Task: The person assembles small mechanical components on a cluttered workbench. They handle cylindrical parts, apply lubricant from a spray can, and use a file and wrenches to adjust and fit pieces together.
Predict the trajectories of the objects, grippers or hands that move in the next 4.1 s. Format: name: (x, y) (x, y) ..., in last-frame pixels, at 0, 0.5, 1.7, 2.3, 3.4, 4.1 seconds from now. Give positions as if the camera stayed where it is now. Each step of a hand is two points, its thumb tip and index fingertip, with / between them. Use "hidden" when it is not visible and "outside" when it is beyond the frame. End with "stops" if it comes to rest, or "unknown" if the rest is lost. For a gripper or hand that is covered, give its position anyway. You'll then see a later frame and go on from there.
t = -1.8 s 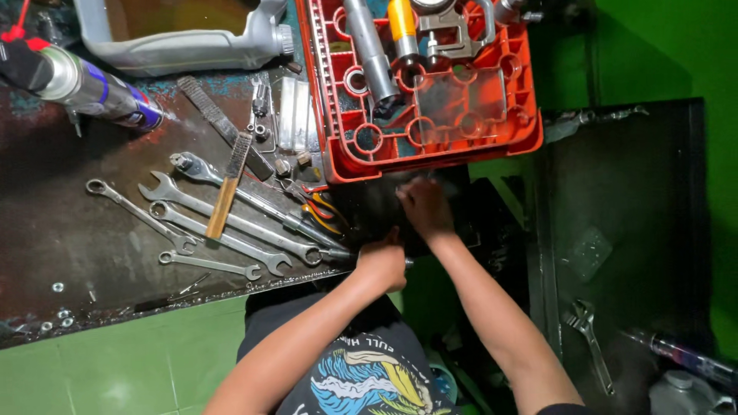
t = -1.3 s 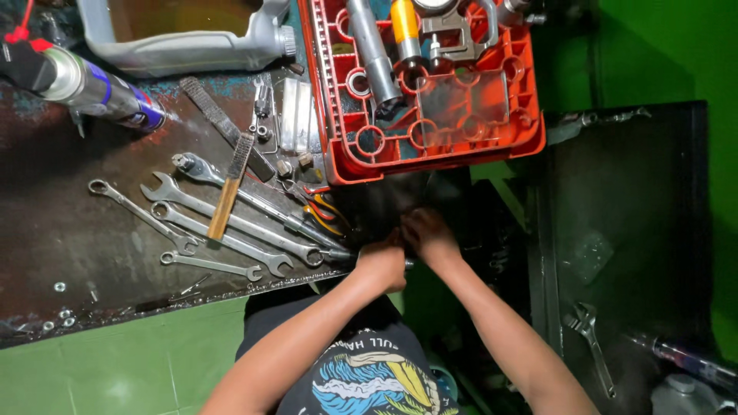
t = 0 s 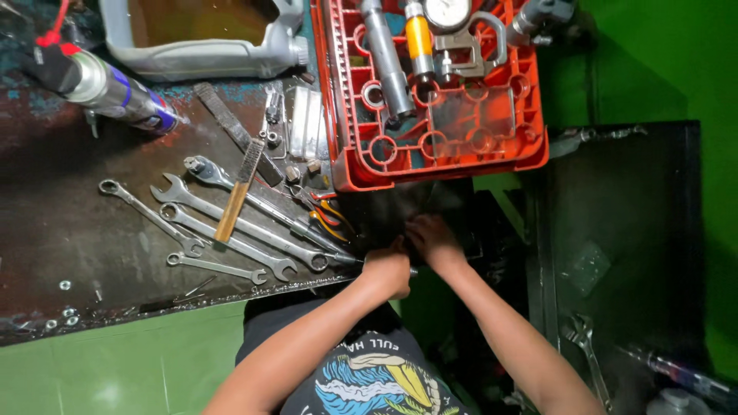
dark steel fuel injector body: (402, 270) (403, 270) (35, 290) (16, 270) (27, 297) outside
left hand: (401, 279)/(401, 251) (402, 282)/(400, 251) (52, 302)/(50, 264) (54, 259)/(34, 267) (68, 285)/(46, 292) (0, 194)/outside
right hand: (407, 235)/(408, 229) (400, 198)/(407, 196) (152, 12)/(160, 21) (174, 42)/(169, 27) (161, 13)/(150, 7) (4, 190)/outside

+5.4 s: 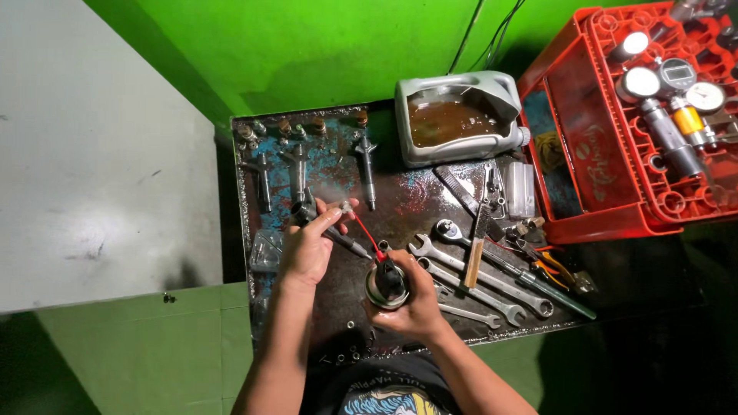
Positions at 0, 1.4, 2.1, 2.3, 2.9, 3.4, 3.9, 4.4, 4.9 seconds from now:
dark steel fuel injector body: (331, 232) (364, 273) (377, 295) (369, 294) (403, 255) (426, 231) (428, 224) (424, 258) (401, 295)
spray can with red straw: (387, 285) (424, 177) stops
small silver valve piece: (345, 209) (385, 267) (375, 296) (369, 292) hidden hidden hidden hidden hidden
left hand: (339, 212)/(326, 215) (391, 276)/(378, 274) (379, 306)/(377, 297) (375, 308)/(369, 298) (407, 267)/(403, 259) (428, 240)/(427, 237) (431, 235)/(428, 226) (440, 263)/(436, 261) (421, 293)/(385, 283)
right hand: (369, 300)/(383, 257) (388, 281)/(390, 265) (378, 303)/(378, 300) (372, 301)/(370, 300) (438, 236)/(446, 224) (432, 258)/(435, 241) (464, 211)/(469, 193) (469, 133)/(468, 128) (441, 119)/(437, 99)

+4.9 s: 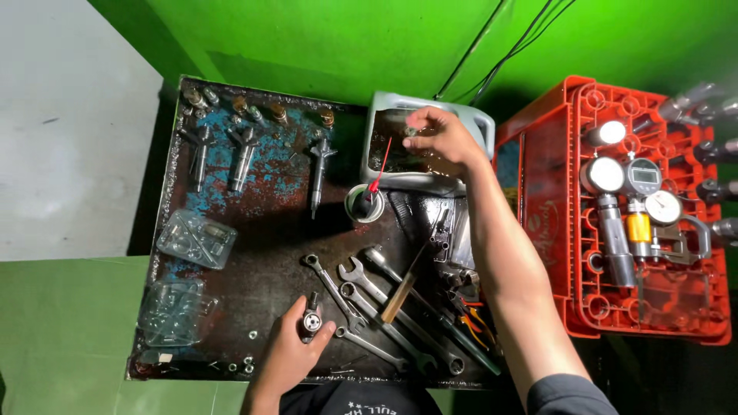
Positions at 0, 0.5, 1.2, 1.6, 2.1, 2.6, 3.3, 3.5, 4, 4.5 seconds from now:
dark steel fuel injector body: (310, 319) (301, 319) (248, 343) (225, 355) (261, 319) (252, 309) (266, 304) (252, 303) (249, 284) (225, 255)
spray can with red straw: (363, 204) (363, 204) (363, 204) (363, 204) (363, 204) (363, 204) (363, 204) (363, 204) (363, 204) (295, 331)
small round metal nut with holes: (411, 133) (436, 153) (376, 282) (326, 315) (302, 331) (295, 326) (289, 334) (296, 316) (279, 277) (253, 240)
left hand: (330, 325)/(301, 301) (325, 321)/(312, 316) (276, 348)/(255, 344) (255, 357)/(241, 358) (295, 335)/(273, 324) (278, 313)/(263, 309) (275, 326)/(273, 312) (278, 314)/(272, 307) (284, 283)/(273, 269) (260, 251)/(241, 234)
right hand: (407, 145)/(409, 122) (431, 162)/(434, 148) (363, 293)/(399, 298) (313, 321)/(327, 330) (293, 334)/(312, 343) (286, 339)/(306, 322) (290, 344)/(293, 326) (297, 325)/(303, 310) (332, 232)/(396, 221) (270, 345)/(291, 304)

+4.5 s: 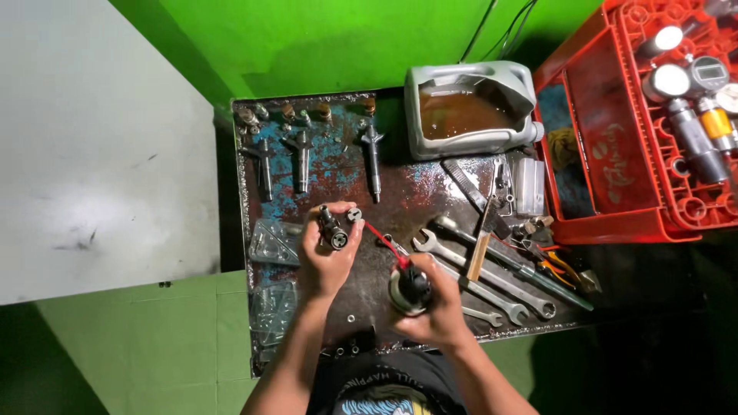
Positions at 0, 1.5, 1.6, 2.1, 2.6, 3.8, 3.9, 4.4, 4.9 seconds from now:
dark steel fuel injector body: (333, 233) (350, 257) (354, 261) (362, 274) (357, 277) (365, 285) (366, 285) (365, 296) (354, 268)
spray can with red straw: (409, 289) (439, 165) stops
small round metal nut with holes: (354, 214) (381, 243) (386, 248) (393, 276) (388, 278) (405, 288) (409, 289) hidden hidden
left hand: (360, 224)/(343, 211) (385, 252)/(363, 242) (389, 257)/(369, 246) (391, 283)/(379, 259) (389, 288)/(377, 261) (401, 296)/(389, 269) (403, 300)/(391, 267) (404, 309)/(395, 288) (375, 263)/(355, 261)
right hand: (392, 305)/(403, 263) (410, 234)/(392, 224) (399, 256)/(390, 246) (392, 288)/(389, 267) (390, 286)/(388, 272) (406, 294)/(412, 287) (407, 306)/(408, 285) (413, 288)/(419, 310) (453, 272)/(462, 266)

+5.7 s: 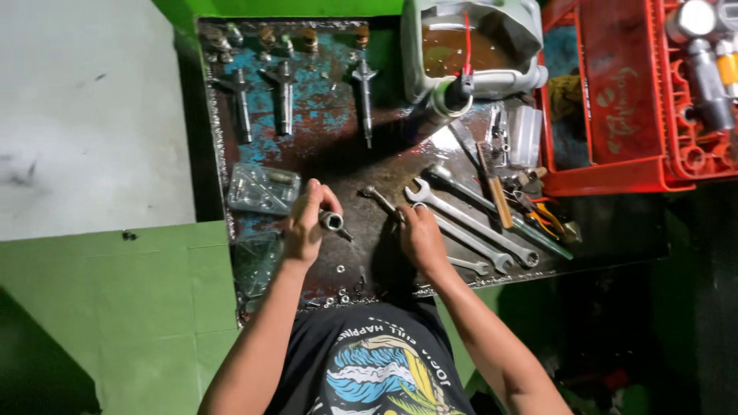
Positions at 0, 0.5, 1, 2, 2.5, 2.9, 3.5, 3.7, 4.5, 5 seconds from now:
dark steel fuel injector body: (332, 222) (340, 240) (349, 228) (346, 224) (348, 225) (347, 226) (347, 227) (343, 229) (346, 228) (346, 252)
long chrome torque wrench: (499, 213) (499, 213) (499, 213) (496, 213) (479, 240) (451, 285) (469, 295) (459, 297) (457, 288) (455, 314)
medium silver combination wrench: (394, 212) (385, 255) (385, 255) stops
left hand: (312, 177)/(339, 215) (351, 207)/(350, 237) (373, 259)/(344, 248) (367, 242)/(347, 245) (363, 232)/(348, 240) (358, 235)/(346, 242) (358, 234)/(347, 236) (373, 268)/(347, 216) (351, 289)/(355, 243) (352, 316)/(355, 268)
right hand: (403, 227)/(402, 210) (396, 257)/(387, 254) (382, 264)/(381, 252) (451, 195)/(456, 179) (436, 215)/(437, 220) (376, 303)/(369, 285) (374, 293)/(373, 287) (372, 298)/(375, 291) (369, 293)/(369, 277) (372, 321)/(369, 304)

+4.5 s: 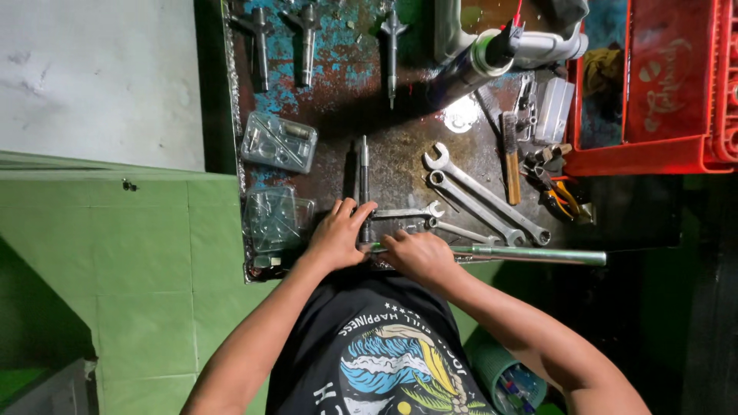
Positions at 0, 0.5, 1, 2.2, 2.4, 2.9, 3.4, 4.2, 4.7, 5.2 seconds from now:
dark steel fuel injector body: (364, 189) (361, 215) (362, 217) (361, 212) hidden hidden hidden hidden (353, 206) (358, 186)
long chrome torque wrench: (484, 252) (479, 279) (506, 276) (482, 276) (478, 276) (477, 280) (476, 283) (478, 270) (469, 260) (513, 267)
left hand: (364, 251)/(373, 205) (363, 279)/(370, 231) (361, 276)/(372, 232) (365, 174)/(356, 185) (363, 174)/(354, 186) (364, 178)/(356, 191) (364, 179)/(355, 192) (364, 174)/(356, 186) (373, 216)/(354, 229) (372, 198)/(361, 214)
right hand: (385, 256)/(385, 241) (385, 285)/(383, 268) (440, 273)/(427, 262) (526, 296)/(535, 288) (520, 300)/(531, 289) (522, 300)/(529, 291) (514, 303)/(524, 294) (516, 286)/(525, 282) (502, 284)/(507, 268) (491, 276)/(495, 263)

